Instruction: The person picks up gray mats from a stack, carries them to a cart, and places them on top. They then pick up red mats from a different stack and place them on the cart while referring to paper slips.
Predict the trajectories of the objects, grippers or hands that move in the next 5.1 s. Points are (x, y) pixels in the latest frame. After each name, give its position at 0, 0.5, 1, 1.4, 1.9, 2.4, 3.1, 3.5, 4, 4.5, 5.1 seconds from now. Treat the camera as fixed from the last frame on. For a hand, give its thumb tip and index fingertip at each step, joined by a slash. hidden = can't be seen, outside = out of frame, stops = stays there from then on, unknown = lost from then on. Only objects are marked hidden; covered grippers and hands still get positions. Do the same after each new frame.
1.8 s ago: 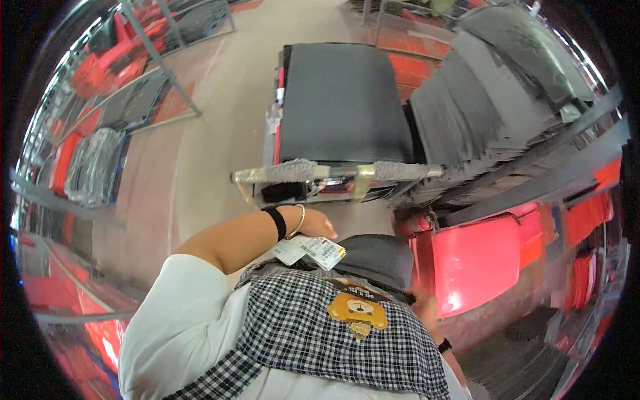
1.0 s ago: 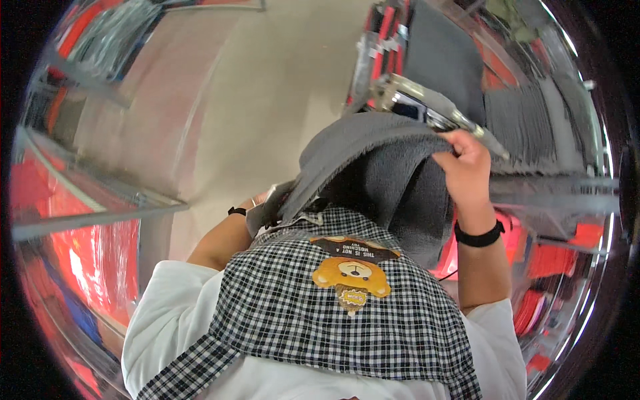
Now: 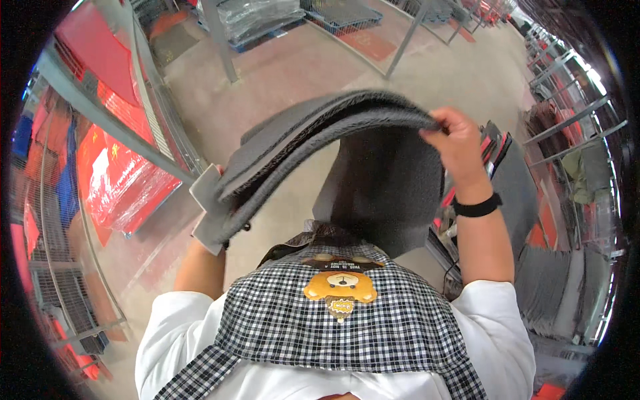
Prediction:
bunch of gray mats: (345, 135) (321, 167) (341, 201) (333, 224) (363, 53) (393, 79) (360, 97) (384, 87) (378, 40) (333, 78) (290, 88)
clipped bundle of paper slips: (212, 208) (178, 212) (75, 247) (59, 161) (71, 64) (183, 164) (244, 136) (234, 173) (209, 45) (218, 142) (204, 141)
left hand: (234, 175)/(253, 176) (151, 155)/(170, 152) (124, 107)/(142, 102) (122, 55)/(138, 54) unknown
right hand: (422, 131)/(424, 121) (399, 179)/(402, 174) (430, 194)/(430, 182) (420, 237)/(418, 213) (501, 133)/(516, 123) (511, 186)/(512, 174) (452, 191)/(459, 172) (454, 174)/(461, 145) (469, 174)/(479, 151) (439, 175)/(440, 170) (410, 162)/(415, 145)

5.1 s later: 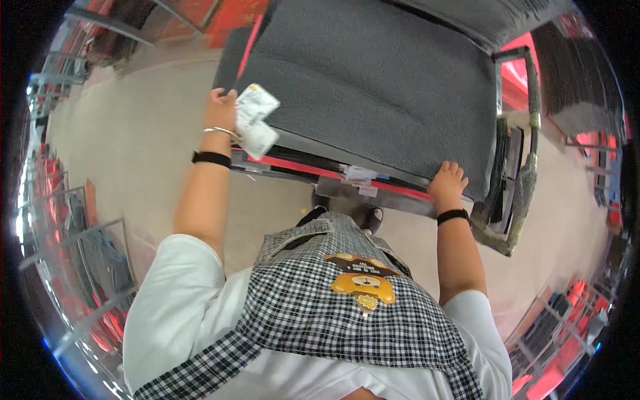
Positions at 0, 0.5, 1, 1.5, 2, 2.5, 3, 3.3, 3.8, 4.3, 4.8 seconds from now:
bunch of gray mats: (372, 90) (413, 109) (413, 109) (413, 109) (308, 117) (396, 113) (417, 119) (417, 119) (417, 119) (417, 119) hidden
clipped bundle of paper slips: (255, 120) (382, 142) (378, 146) (332, 209) (272, 166) (338, 129) (322, 172) (308, 192) (442, 194) (522, 209) (533, 221)
single paper slip: hidden hidden (372, 176) (408, 164) (359, 207) (364, 202) (391, 192) (360, 180) hidden hidden hidden
left hand: (236, 91)/(228, 93) (375, 152)/(382, 139) (379, 170)/(371, 124) (321, 207)/(329, 192) (265, 152)/(274, 160) (325, 106)/(334, 117) (316, 159)/(326, 167) (309, 176)/(317, 183) (447, 182)/(444, 193) (528, 204)/(522, 209) (538, 216)/(534, 221)
right hand: (440, 175)/(445, 161) (394, 163)/(387, 152) (394, 182)/(394, 164) (402, 175)/(400, 174) (365, 215)/(363, 213) (368, 210)/(368, 212) (407, 194)/(405, 194) (416, 217)/(412, 218) (490, 258)/(485, 257) (562, 355)/(561, 350) (554, 353)/(554, 347)

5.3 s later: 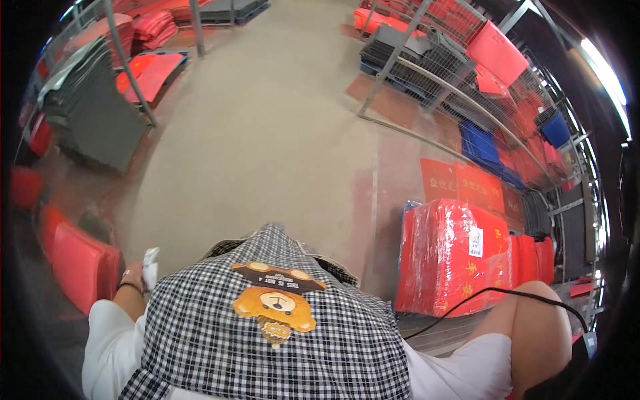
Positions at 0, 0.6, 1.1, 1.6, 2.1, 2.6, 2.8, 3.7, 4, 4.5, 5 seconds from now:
clipped bundle of paper slips: (151, 267) (163, 197) (139, 280) (156, 183) (199, 140) (258, 82) (304, 64) (255, 93) (321, 65) (413, 68) (369, 22)
gray mat with glossy back: hidden (453, 88) (453, 88) (453, 88) (453, 88) (453, 88) (453, 88) (452, 107) (457, 103) (444, 90) (413, 79)
left hand: (146, 264)/(150, 273) (156, 185)/(165, 194) (132, 272)/(135, 280) (155, 168)/(155, 179) (198, 123)/(201, 130) (273, 78)/(272, 86) (304, 53)/(304, 60) (254, 81)/(256, 91) (327, 53)/(327, 57) (432, 71)/(423, 63) (375, 15)/(377, 18)
right hand: outside outside outside (546, 268)/(493, 262) (507, 61)/(475, 24) (505, 56)/(476, 32) (463, 73)/(455, 74) (460, 96)/(458, 99) (469, 82)/(469, 84) (431, 62)/(430, 71) (471, 100)/(471, 100)

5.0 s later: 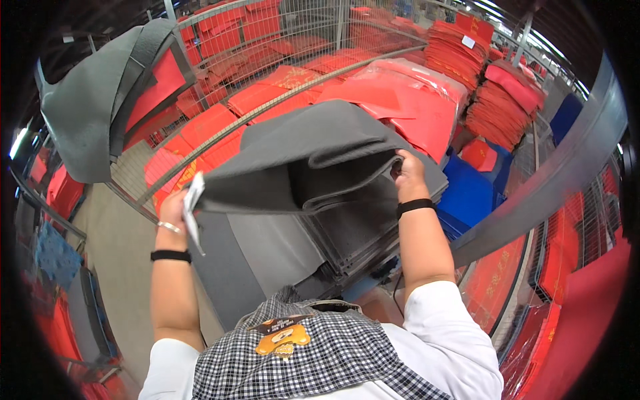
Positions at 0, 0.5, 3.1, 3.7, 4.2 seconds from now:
clipped bundle of paper slips: (193, 210) (126, 325) (138, 290) (135, 377) (149, 387)
gray mat with glossy back: (305, 160) (293, 244) (227, 275) (198, 321) (208, 325)
left hand: (187, 188)/(193, 188) (122, 341)/(126, 340) (125, 258)/(131, 260) (113, 351)/(121, 351) (126, 378)/(134, 381)
right hand: (396, 148)/(395, 147) (426, 142)/(417, 138) (289, 281)/(284, 269) (280, 274)/(282, 268) (258, 246)/(259, 240)

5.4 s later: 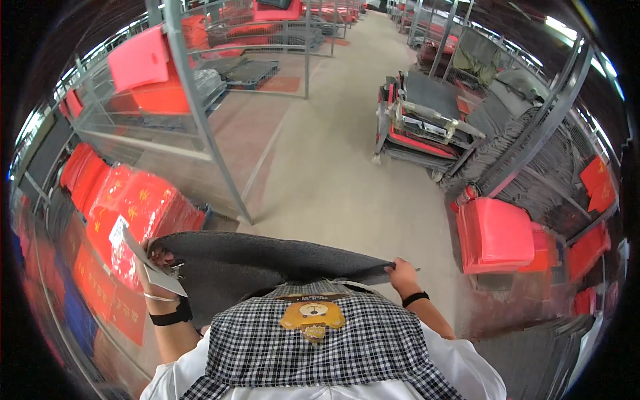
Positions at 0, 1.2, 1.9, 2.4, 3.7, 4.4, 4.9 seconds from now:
clipped bundle of paper slips: (152, 265) (131, 176) (309, 122) (275, 163) (455, 181) (477, 173) (450, 198)
gray mat with glossy back: (265, 262) (288, 173) (451, 121) (407, 134) (365, 151) stops
left hand: (138, 245)/(148, 244) (128, 152)/(137, 142) (313, 89)/(304, 89) (264, 128)/(256, 132) (447, 188)/(444, 180) (467, 193)/(463, 153) (448, 220)/(451, 217)
right hand: (387, 268)/(394, 267) (417, 156)/(416, 157) (482, 219)/(484, 212) (438, 236)/(446, 223) (465, 196)/(465, 193) (478, 207)/(481, 200) (454, 225)/(454, 224)

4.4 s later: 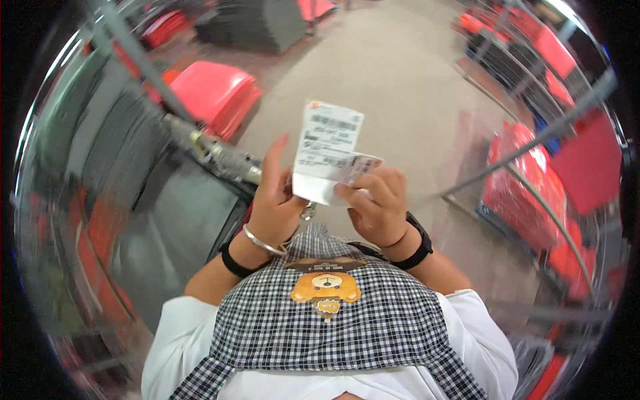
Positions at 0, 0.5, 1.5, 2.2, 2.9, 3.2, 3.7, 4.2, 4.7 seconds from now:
clipped bundle of paper slips: (330, 155) (330, 187) (325, 176) (330, 176) (327, 185) (334, 186) (289, 185) (272, 188) (300, 186)
left hand: (317, 190)/(296, 140) (331, 215)/(337, 211) (303, 201)/(310, 207) (318, 201)/(318, 210) (308, 208)/(303, 212) (315, 204)/(314, 210) (276, 199)/(284, 204) (261, 204)/(266, 209) (288, 204)/(291, 213)
right hand: (350, 198)/(344, 193) (346, 218)/(347, 215) (342, 178)/(340, 171) (341, 181)/(340, 182) (341, 187)/(339, 186) (346, 189)/(340, 188) (397, 203)/(397, 209) (398, 209)/(394, 215) (434, 198)/(428, 199)

